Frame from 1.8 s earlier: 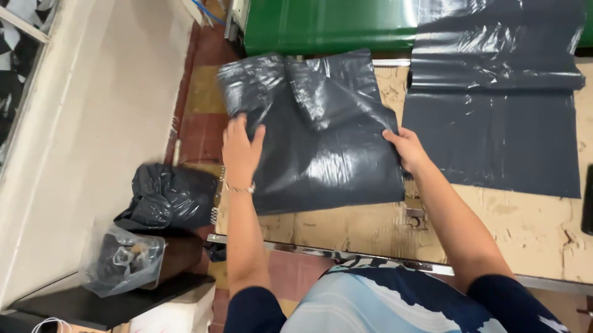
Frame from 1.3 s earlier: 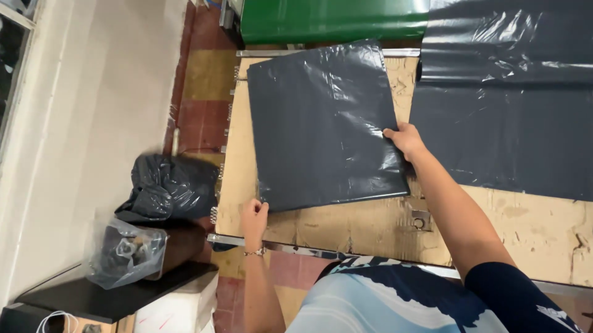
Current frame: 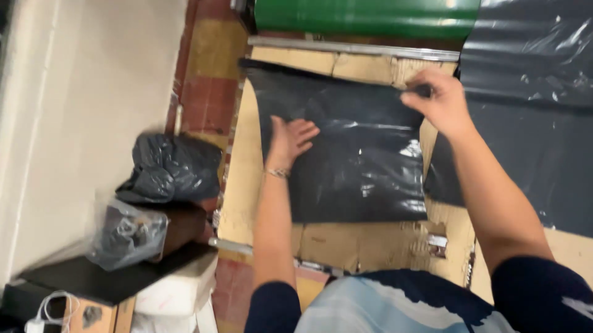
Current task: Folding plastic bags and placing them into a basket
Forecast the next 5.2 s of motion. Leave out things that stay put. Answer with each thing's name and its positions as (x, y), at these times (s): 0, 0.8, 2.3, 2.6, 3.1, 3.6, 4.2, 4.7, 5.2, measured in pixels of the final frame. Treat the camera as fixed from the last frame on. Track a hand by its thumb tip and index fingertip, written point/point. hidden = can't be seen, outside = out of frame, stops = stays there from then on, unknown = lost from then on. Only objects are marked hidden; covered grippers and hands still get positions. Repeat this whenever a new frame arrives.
dark gray plastic bag: (343, 148) (343, 172) (327, 198) (318, 190) stops
dark gray plastic bag: (528, 116) (528, 116) (528, 116) (528, 116) (527, 130) (522, 298) (461, 162) (468, 161) (463, 154)
left hand: (276, 118)/(307, 120) (303, 230)/(302, 214) (355, 193)/(346, 168) (459, 209)/(473, 167) (495, 235)/(502, 234) outside (437, 100)/(420, 107) (501, 156)/(492, 144) (526, 186)/(513, 167)
right hand: (403, 97)/(413, 90) (396, 226)/(388, 211) (447, 256)/(442, 248) (447, 258)/(440, 251) (513, 249)/(508, 240) outside outside (583, 110)/outside (588, 109)/outside

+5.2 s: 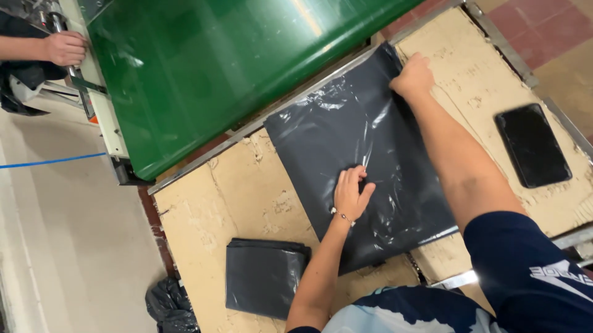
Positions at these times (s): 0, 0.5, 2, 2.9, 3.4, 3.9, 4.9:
dark gray plastic bag: (361, 157) (400, 200) (448, 198) (317, 260) (266, 268) (279, 301) outside
left hand: (374, 184)/(365, 169) (328, 202)/(326, 192) (399, 188)/(383, 192) (267, 313)/(255, 306) (232, 275)/(223, 280) (261, 273)/(250, 265) outside
right hand: (392, 86)/(413, 65) (468, 164)/(466, 166) (475, 227)/(468, 230) (360, 258)/(360, 244) (299, 276)/(300, 265) (307, 308)/(312, 267) outside

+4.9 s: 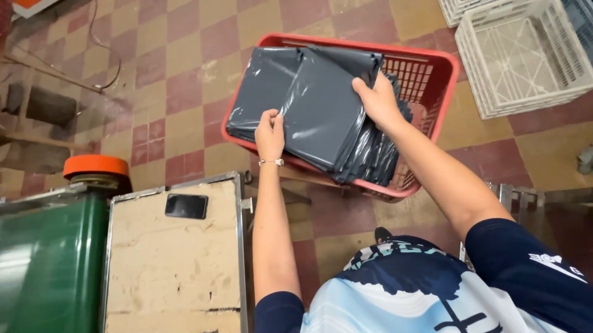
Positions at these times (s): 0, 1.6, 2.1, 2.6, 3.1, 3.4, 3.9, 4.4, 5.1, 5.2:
left hand: (279, 117)/(278, 114) outside/(247, 329) outside outside outside outside outside outside outside outside
right hand: (353, 83)/(358, 78) (235, 252)/(223, 246) (197, 321)/(188, 314) (194, 317)/(190, 308) (195, 316)/(190, 308) (196, 315)/(191, 308) (166, 313)/(164, 309) (115, 311)/(118, 311) (108, 318)/(115, 318) outside

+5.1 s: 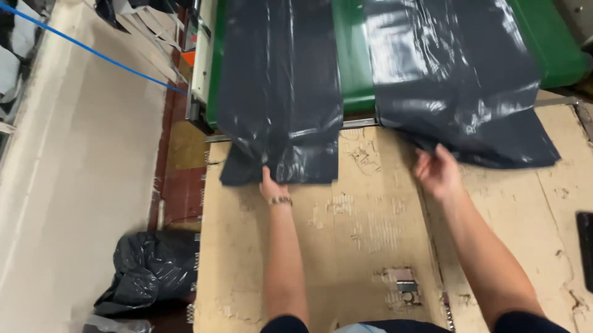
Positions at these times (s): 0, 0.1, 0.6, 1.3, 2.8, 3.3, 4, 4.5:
dark gray plastic bag: (280, 88) (280, 104) (248, 282) (276, 301) (301, 216) (301, 211) (304, 256) (306, 265)
left hand: (264, 163)/(266, 170) (262, 188)/(261, 199) outside (182, 318)/(167, 301) (338, 238)/(322, 213) (338, 233)/(322, 209) (236, 234)/(236, 230) (278, 317)/(272, 305)
right hand: (431, 147)/(425, 151) (395, 198)/(390, 186) (335, 292)/(339, 269) outside (347, 168)/(361, 166) (333, 144)/(347, 137) (379, 266)/(370, 265) (362, 300)/(351, 280)

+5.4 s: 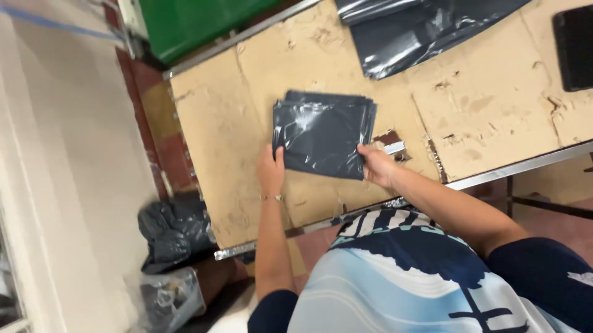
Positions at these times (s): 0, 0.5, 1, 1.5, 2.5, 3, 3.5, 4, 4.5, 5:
dark gray plastic bag: (322, 135) (293, 157) stops
dark gray plastic bag: (422, 28) (422, 28) outside (448, 4) (489, 139) (432, 60) (438, 47) (439, 90) (437, 89) (468, 100)
left hand: (281, 149)/(274, 148) (312, 108)/(301, 102) (469, 96)/(466, 99) (451, 81)/(445, 80) (385, 178)/(409, 168) (365, 30)/(356, 14) (460, 48)/(457, 28) (344, 53)/(364, 52) (401, 136)/(395, 117) (461, 152)/(454, 151)
right hand: (357, 145)/(352, 146) (499, 18)/outside outside outside outside outside outside (567, 61)/(558, 53) (532, 125)/(524, 97) (446, 164)/(444, 145)

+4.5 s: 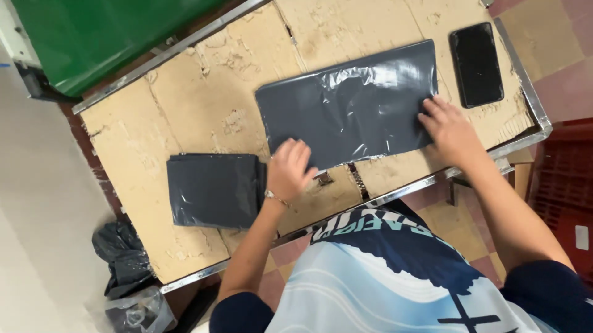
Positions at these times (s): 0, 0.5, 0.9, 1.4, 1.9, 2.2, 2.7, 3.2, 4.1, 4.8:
dark gray plastic bag: (350, 106) (377, 118) (410, 123) (415, 128) (232, 177) (221, 182) (228, 184) (222, 186) outside outside
left hand: (313, 163)/(306, 145) (367, 176)/(362, 174) (363, 101)/(356, 111) (385, 112)/(376, 101) (182, 207)/(171, 207) (177, 190)/(168, 193) (193, 194)/(163, 194) (198, 176)/(184, 171) outside outside
right hand: (427, 144)/(417, 119) (358, 185)/(355, 168) (434, 155)/(422, 155) (432, 159)/(435, 158) (288, 182)/(292, 184) (248, 195)/(254, 190) (243, 233)/(238, 219) (245, 258)/(229, 236) outside outside

